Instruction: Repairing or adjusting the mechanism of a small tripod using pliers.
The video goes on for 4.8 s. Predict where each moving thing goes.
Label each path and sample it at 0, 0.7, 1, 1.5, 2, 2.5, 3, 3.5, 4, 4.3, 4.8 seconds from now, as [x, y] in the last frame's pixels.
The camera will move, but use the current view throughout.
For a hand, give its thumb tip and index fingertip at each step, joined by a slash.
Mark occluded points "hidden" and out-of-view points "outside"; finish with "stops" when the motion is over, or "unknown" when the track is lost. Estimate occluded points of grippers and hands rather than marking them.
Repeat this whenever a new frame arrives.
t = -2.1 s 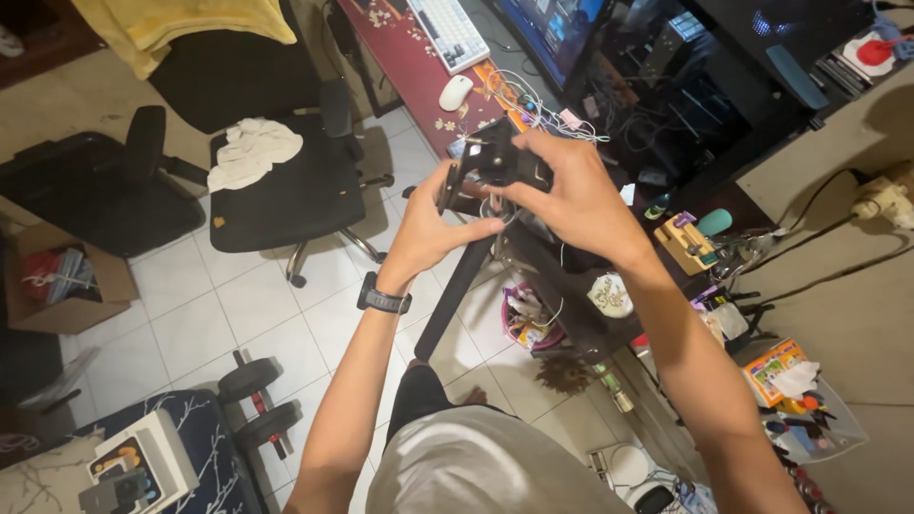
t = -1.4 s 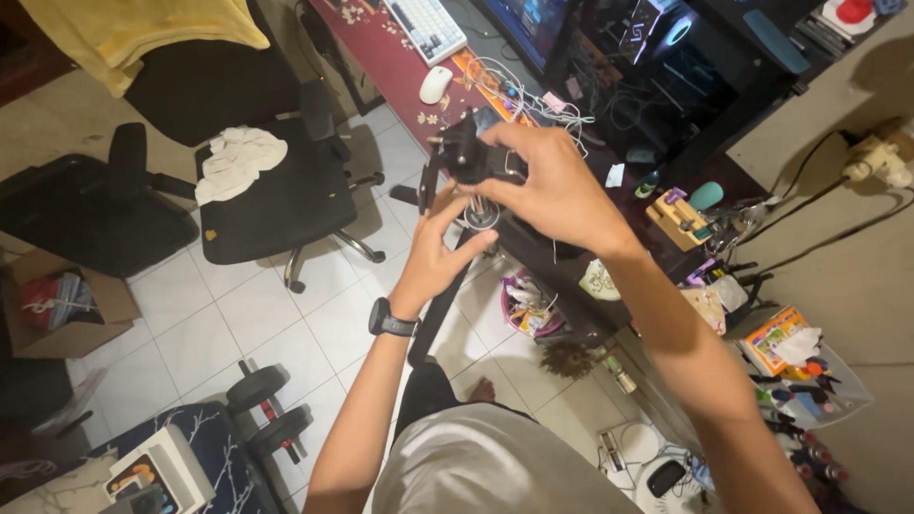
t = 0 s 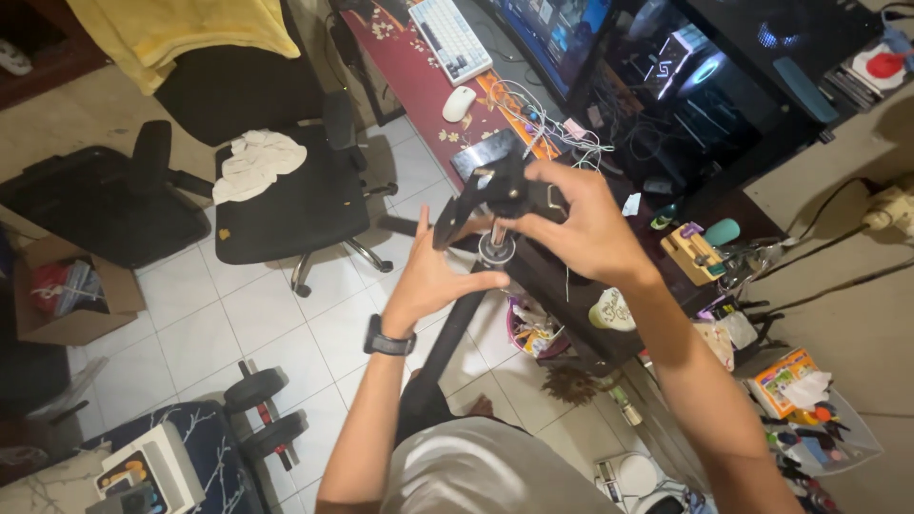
black folding tripod: [496, 244] [487, 242] [465, 239] [352, 204] [282, 202] [255, 196] [285, 208] [297, 220] [312, 217] [312, 221] [278, 244]
left hand: [504, 282]/[491, 233] [481, 310]/[478, 210] [465, 317]/[462, 230] [379, 292]/[357, 196] [328, 285]/[303, 202] [332, 243]/[322, 189] [302, 227]/[320, 198] [254, 190]/[268, 169] [251, 206]/[189, 132] [299, 231]/[271, 164] [246, 258]/[261, 214]
right hand: [506, 224]/[518, 197] [509, 189]/[515, 156] [462, 189]/[466, 158] [345, 151]/[359, 117] [284, 163]/[300, 130] [263, 204]/[277, 160] [310, 207]/[328, 176] [318, 229]/[336, 199] [314, 229]/[336, 194] [314, 222]/[334, 186] [308, 261]/[319, 227]

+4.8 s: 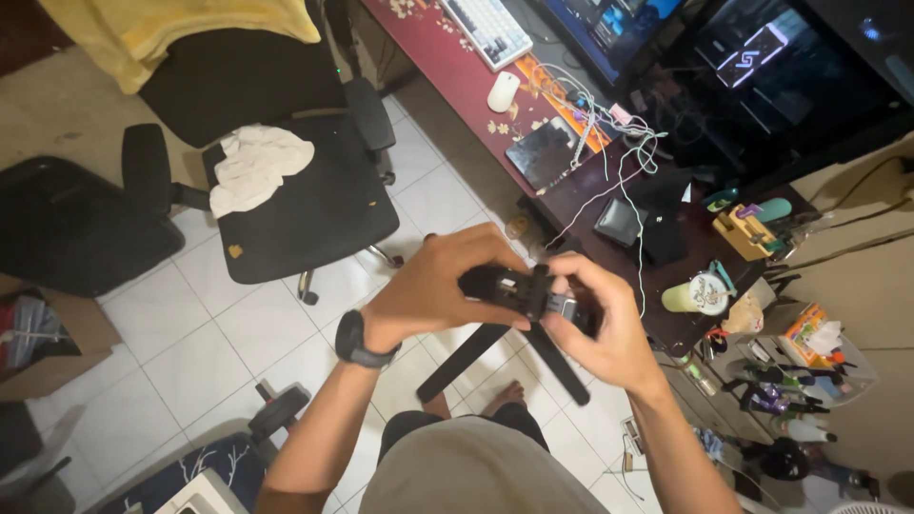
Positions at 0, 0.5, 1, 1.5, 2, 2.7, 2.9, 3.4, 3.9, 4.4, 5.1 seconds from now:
black folding tripod: [526, 300] [519, 338] [520, 336] [531, 294] [551, 257] [547, 249] [549, 247] [555, 244] [553, 227] [559, 207] [580, 205]
left hand: [525, 327]/[522, 273] [523, 367]/[520, 316] [518, 364]/[520, 314] [534, 323]/[525, 273] [497, 334]/[474, 211] [548, 292]/[539, 230] [550, 285]/[539, 231] [565, 281]/[547, 231] [565, 302]/[556, 203] [555, 274]/[551, 248] [520, 303]/[526, 304]
right hand: [542, 311]/[548, 272] [543, 308]/[556, 321] [553, 310]/[544, 309] [563, 326]/[533, 274] [570, 256]/[581, 208] [555, 245]/[581, 204] [557, 243]/[596, 222] [560, 241]/[578, 205] [573, 235]/[587, 196] [585, 197]/[591, 157] [657, 136]/[628, 149]

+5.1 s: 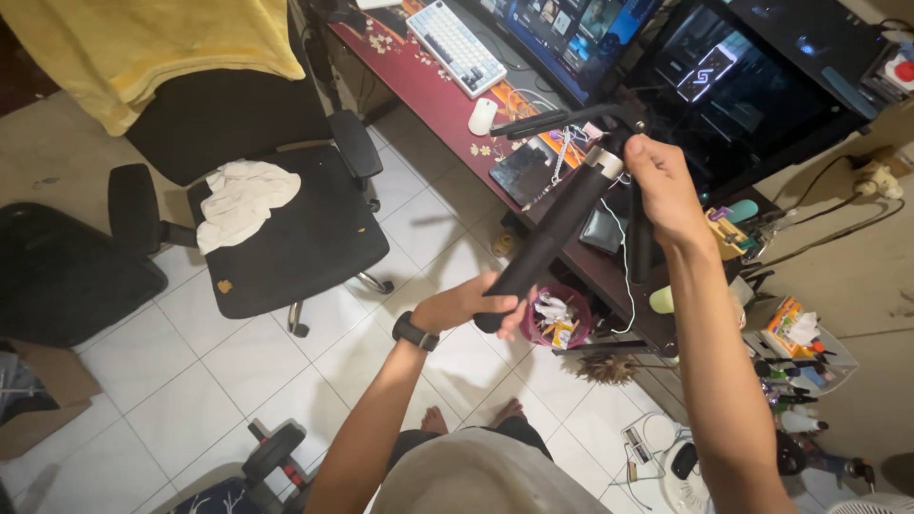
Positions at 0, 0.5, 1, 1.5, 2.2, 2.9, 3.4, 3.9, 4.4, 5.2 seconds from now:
black folding tripod: [567, 211] [577, 221] [568, 240] [506, 217] [549, 248] [504, 258] [512, 266] [498, 280] [494, 273] [498, 271]
small black remote with silver rim: hidden hidden hidden hidden hidden hidden [543, 251] [531, 270] [532, 291] hidden
left hand: [520, 308]/[524, 310] [522, 315]/[547, 319] [547, 326]/[546, 326] [520, 297]/[511, 284] [522, 321]/[511, 289] [501, 318]/[499, 306] [482, 301]/[474, 278] [500, 305]/[477, 290] [481, 302]/[457, 286] [477, 301]/[454, 285]
right hand: [631, 144]/[606, 158] [647, 158]/[602, 160] [646, 180]/[598, 162] [563, 248]/[556, 253] [530, 245]/[525, 252] [501, 290]/[508, 278] [533, 275]/[574, 234] [521, 291]/[529, 242] [546, 285]/[515, 289] [565, 263]/[538, 277]

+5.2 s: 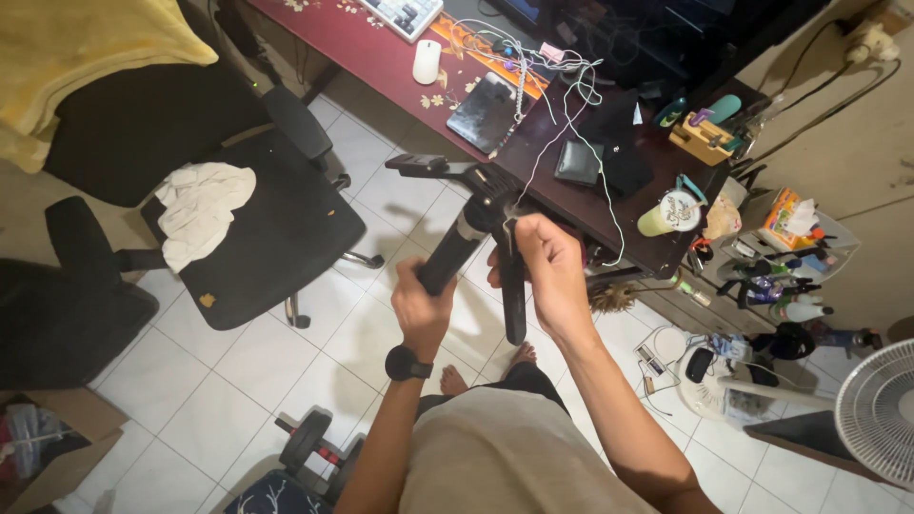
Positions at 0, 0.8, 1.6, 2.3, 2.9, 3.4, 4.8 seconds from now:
black folding tripod: [463, 240] [465, 239] [447, 258] [463, 260] [491, 271] [496, 276] [503, 289]
small black remote with silver rim: hidden [532, 264] [569, 253] hidden hidden hidden hidden
left hand: [452, 272]/[424, 261] [457, 276]/[443, 254] [403, 296]/[461, 288] [404, 290]/[470, 296] [423, 284]/[497, 315] [392, 286]/[506, 323] [429, 284]/[515, 326]
right hand: [526, 222]/[502, 242] [498, 277]/[519, 256] [589, 233]/[571, 256] [596, 226]/[588, 232] [550, 225]/[535, 230] [526, 250]/[515, 238] [608, 257]/[607, 235]

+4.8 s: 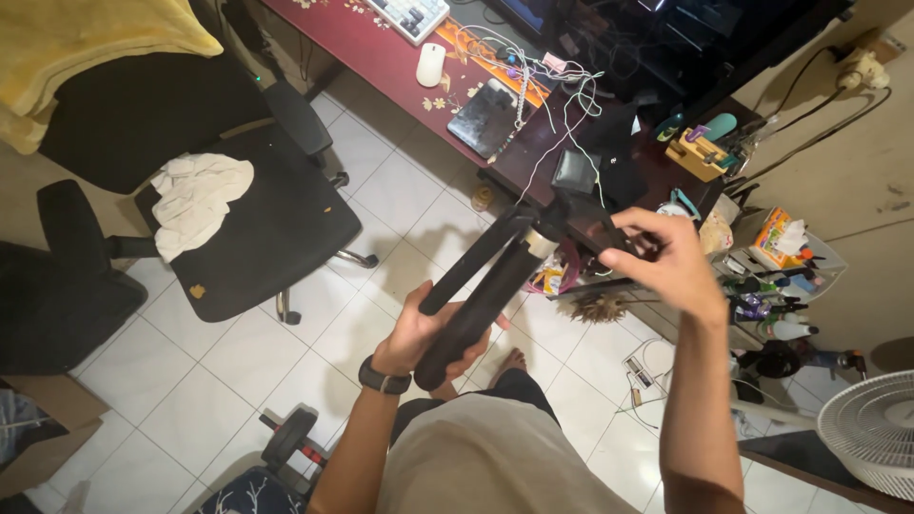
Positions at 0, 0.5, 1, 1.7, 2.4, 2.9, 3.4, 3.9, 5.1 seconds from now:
black folding tripod: [497, 286] [517, 306] [510, 302] [513, 323] [524, 311] [518, 310] [509, 309] [489, 291] [484, 289]
left hand: [423, 276]/[507, 323] [441, 292]/[504, 338] [423, 280]/[504, 350] [428, 329]/[502, 350] [394, 288]/[523, 335] [445, 294]/[513, 328] [445, 316]/[498, 333] [450, 302]/[499, 319] [470, 301]/[499, 280]
right hand: [602, 258]/[602, 237] [589, 266]/[579, 231] [572, 243]/[567, 235] [588, 302]/[574, 261] [597, 258]/[581, 238] [591, 251]/[584, 240] [590, 263]/[574, 237] [549, 233]/[541, 213] [545, 240]/[550, 237]

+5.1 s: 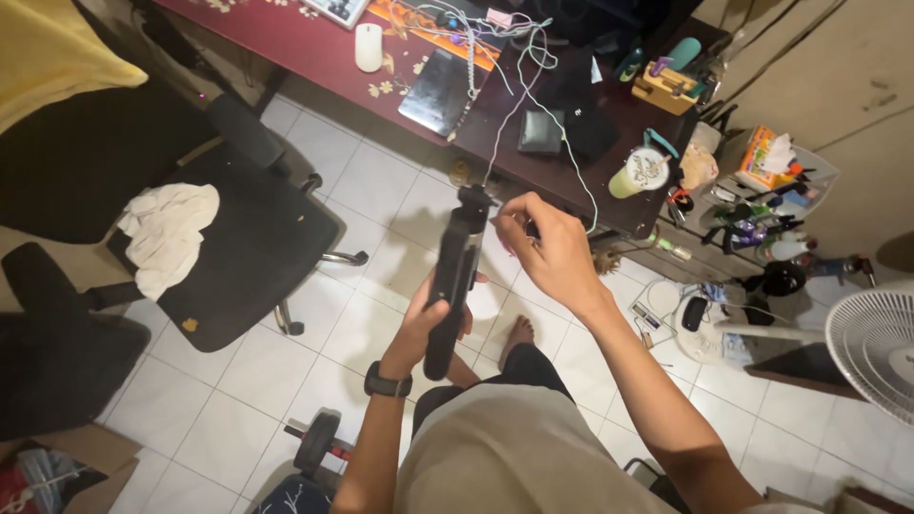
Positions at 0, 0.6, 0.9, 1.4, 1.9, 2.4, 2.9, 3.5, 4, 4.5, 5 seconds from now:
black folding tripod: [453, 281] [465, 279] [461, 273] [457, 268] [503, 274] [542, 223] [588, 143] [587, 113] [587, 139] [594, 133] hidden
small black remote with silver rim: hidden hidden hidden hidden hidden hidden [674, 132] [705, 117] [722, 124] [709, 94] [600, 77]
left hand: [437, 299]/[469, 267] [474, 319]/[449, 256] [471, 307]/[434, 245] [466, 307]/[427, 234] [504, 300]/[480, 247] [551, 234]/[530, 206] [596, 143]/[577, 129] [597, 118]/[564, 105] [596, 139]/[573, 128] [596, 142]/[577, 125] [581, 62]/[587, 52]
right hand: [503, 221]/[508, 217] [541, 212]/[545, 259] [542, 200]/[554, 244] [542, 192]/[516, 196] [556, 209]/[540, 221] [568, 215]/[562, 219] [668, 143]/[665, 124] [702, 125]/[703, 109] [718, 126]/[715, 118] [717, 98]/[704, 80] [618, 61]/[607, 80]

